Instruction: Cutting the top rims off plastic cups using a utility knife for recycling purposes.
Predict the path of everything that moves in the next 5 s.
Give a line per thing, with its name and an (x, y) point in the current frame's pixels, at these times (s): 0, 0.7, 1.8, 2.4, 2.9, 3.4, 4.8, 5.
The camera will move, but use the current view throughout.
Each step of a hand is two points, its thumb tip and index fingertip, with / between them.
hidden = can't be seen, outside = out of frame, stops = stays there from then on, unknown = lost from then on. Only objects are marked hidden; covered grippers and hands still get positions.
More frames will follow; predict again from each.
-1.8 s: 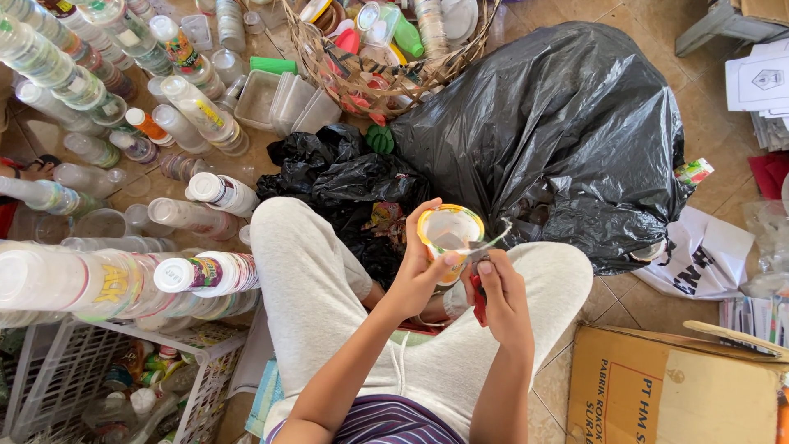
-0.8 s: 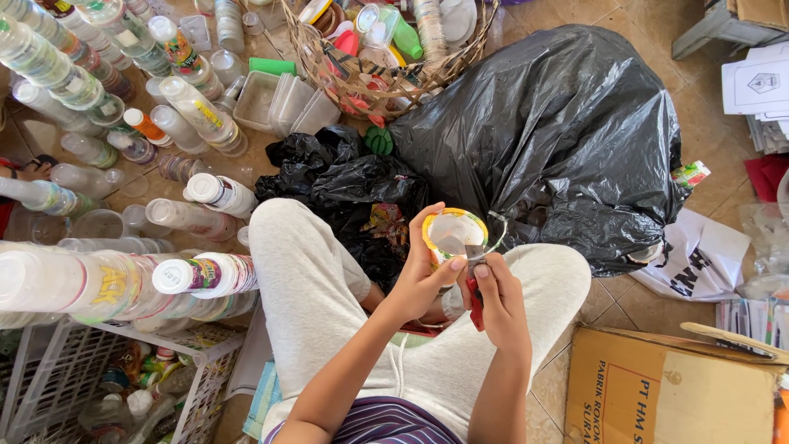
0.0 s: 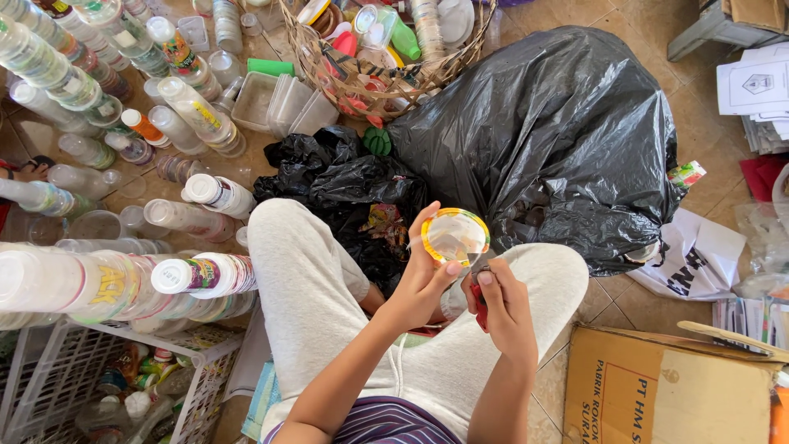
yellow printed plastic cup: (455, 239) (454, 236) (448, 234) (447, 256) (446, 257) (446, 279) (434, 244) (429, 247)
red utility knife: (478, 290) (475, 287) (480, 278) (488, 290) (487, 298) (498, 300) (455, 283) (456, 283)
left hand: (455, 263)/(434, 204) (442, 255)/(431, 202) (431, 248)/(420, 202) (426, 267)/(431, 212) (441, 284)/(427, 218) (442, 337)/(429, 242) (446, 274)/(418, 216) (432, 267)/(414, 217)
right hand: (487, 267)/(471, 282) (486, 265)/(473, 283) (498, 263)/(476, 271) (489, 284)/(481, 280) (486, 295)/(476, 291) (491, 294)/(482, 287) (473, 276)/(461, 273) (472, 273)/(460, 268)

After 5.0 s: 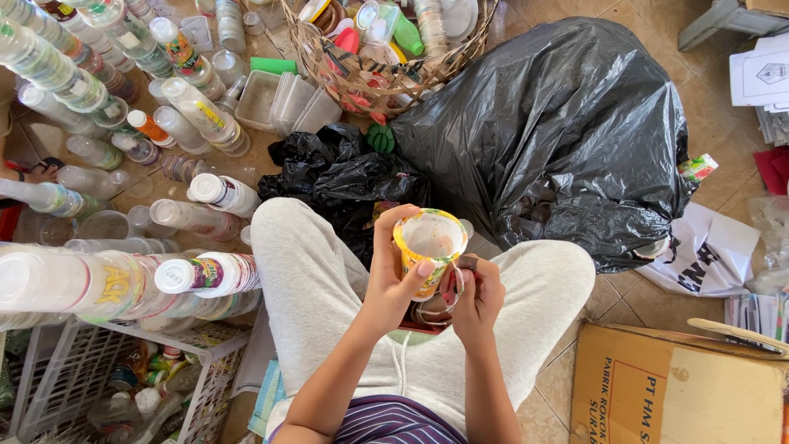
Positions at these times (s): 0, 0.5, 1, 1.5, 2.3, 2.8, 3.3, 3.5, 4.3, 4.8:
yellow printed plastic cup: (429, 245) (414, 238) (407, 231) (359, 218) (397, 250) (428, 244) (416, 253) stops
red utility knife: (457, 281) (462, 273) (462, 254) (449, 205) (451, 238) (465, 277) (457, 287) (458, 287) (458, 289) (459, 294)
left hand: (432, 266)/(414, 216) (427, 240)/(407, 206) (430, 238)/(403, 202) (369, 214)/(348, 187) (376, 229)/(391, 199) (432, 271)/(410, 230) (429, 292)/(400, 236) (436, 293)/(394, 232) (447, 300)/(397, 236) (449, 302)/(398, 234)
right hand: (473, 271)/(461, 266) (444, 261)/(461, 250) (440, 240)/(460, 238) (420, 196)/(441, 192) (477, 227)/(443, 214) (497, 266)/(500, 235) (475, 280)/(471, 256) (482, 280)/(479, 259) (475, 286)/(475, 270) (476, 290)/(477, 277)

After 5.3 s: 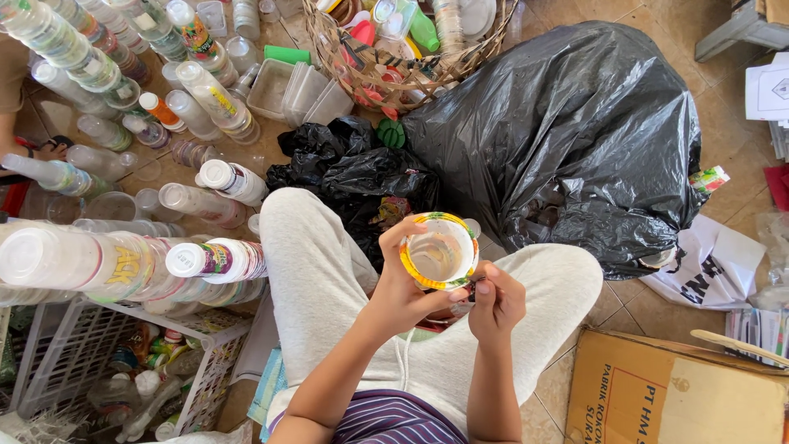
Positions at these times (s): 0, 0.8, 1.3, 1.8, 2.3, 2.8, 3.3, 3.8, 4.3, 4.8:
yellow printed plastic cup: (439, 252) (447, 255) (450, 250) (456, 248) (452, 243) (450, 241) (463, 238) (468, 228) (453, 210) (450, 222)
red utility knife: (472, 291) (480, 289) (479, 286) (482, 284) (478, 281) (471, 281) (482, 274) (487, 272) (473, 251) (467, 265)
left hand: (469, 297)/(425, 235) (477, 298)/(434, 236) (477, 296)/(435, 235) (469, 289)/(438, 239) (458, 279)/(435, 235) (460, 273)/(438, 233) (461, 268)/(454, 237) (469, 255)/(469, 228) (465, 233)/(451, 178) (448, 239)/(455, 183)
right hand: (485, 283)/(490, 269) (496, 277)/(480, 295) (497, 274)/(481, 298) (509, 275)/(484, 292) (502, 273)/(479, 288) (480, 276)/(479, 256) (500, 273)/(500, 251) (506, 265)/(495, 247) (489, 248)/(485, 227) (488, 253)/(478, 226)

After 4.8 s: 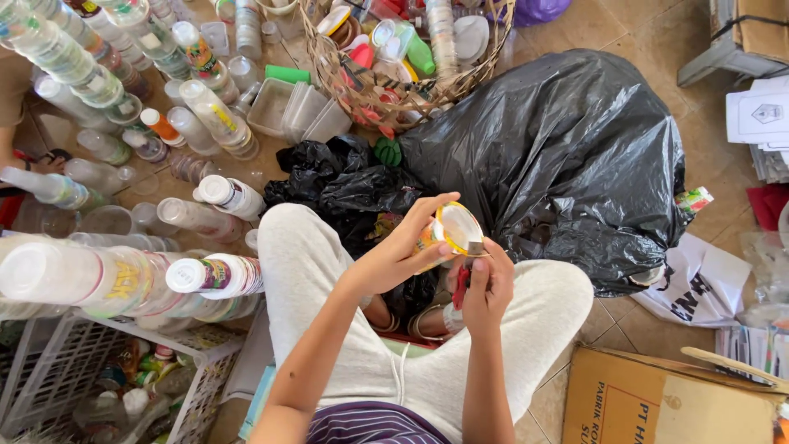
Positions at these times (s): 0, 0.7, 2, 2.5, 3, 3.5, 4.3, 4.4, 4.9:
yellow printed plastic cup: (451, 231) (451, 201) (449, 237) (462, 246) (463, 248) (469, 246) (475, 244) stops
red utility knife: (466, 273) (393, 293) (466, 291) (479, 290) (477, 295) (488, 286) (490, 290) stops
left hand: (449, 247)/(456, 193) (456, 218)/(464, 196) (459, 266)/(449, 220) (471, 279)/(459, 231) (472, 275)/(460, 229) (482, 287)/(465, 238) (473, 276)/(466, 242) (479, 276)/(467, 242) (480, 272)/(468, 243)
right hand: (487, 261)/(477, 235) (397, 244)/(391, 216) (486, 276)/(480, 248) (495, 284)/(497, 260) (492, 289)/(487, 267) (503, 287)/(503, 262) (509, 291)/(511, 263) (512, 285)/(506, 263) (513, 284)/(515, 256)

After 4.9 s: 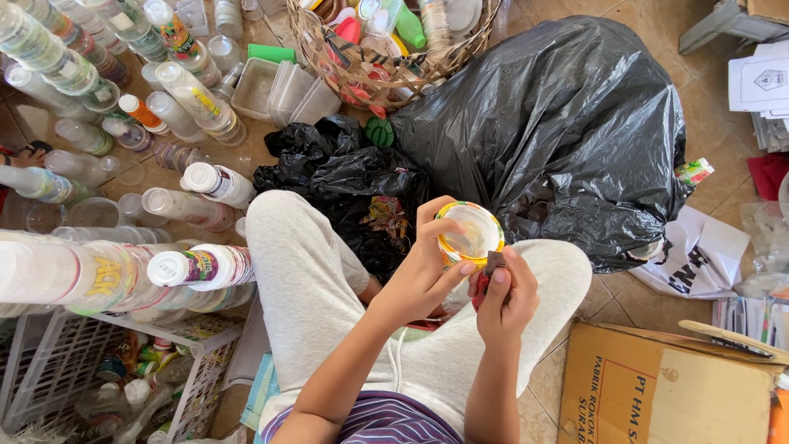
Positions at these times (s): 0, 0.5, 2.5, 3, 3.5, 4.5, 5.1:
yellow printed plastic cup: (469, 234) (470, 235) (381, 216) (252, 283) (385, 236) (409, 222) (426, 223)
red utility knife: (487, 275) (491, 273) (505, 266) (476, 252) (534, 186) (452, 227) (461, 255)
left hand: (471, 263)/(458, 233) (474, 262)/(464, 232) (385, 191)/(398, 197) (315, 262)/(313, 269) (380, 226)/(395, 205) (430, 246)/(425, 183) (427, 256)/(419, 171)
right hand: (506, 273)/(507, 243) (509, 272)/(509, 245) (528, 235)/(522, 219) (494, 208)/(488, 199) (540, 153)/(546, 150) (440, 217)/(460, 184) (465, 240)/(451, 252)

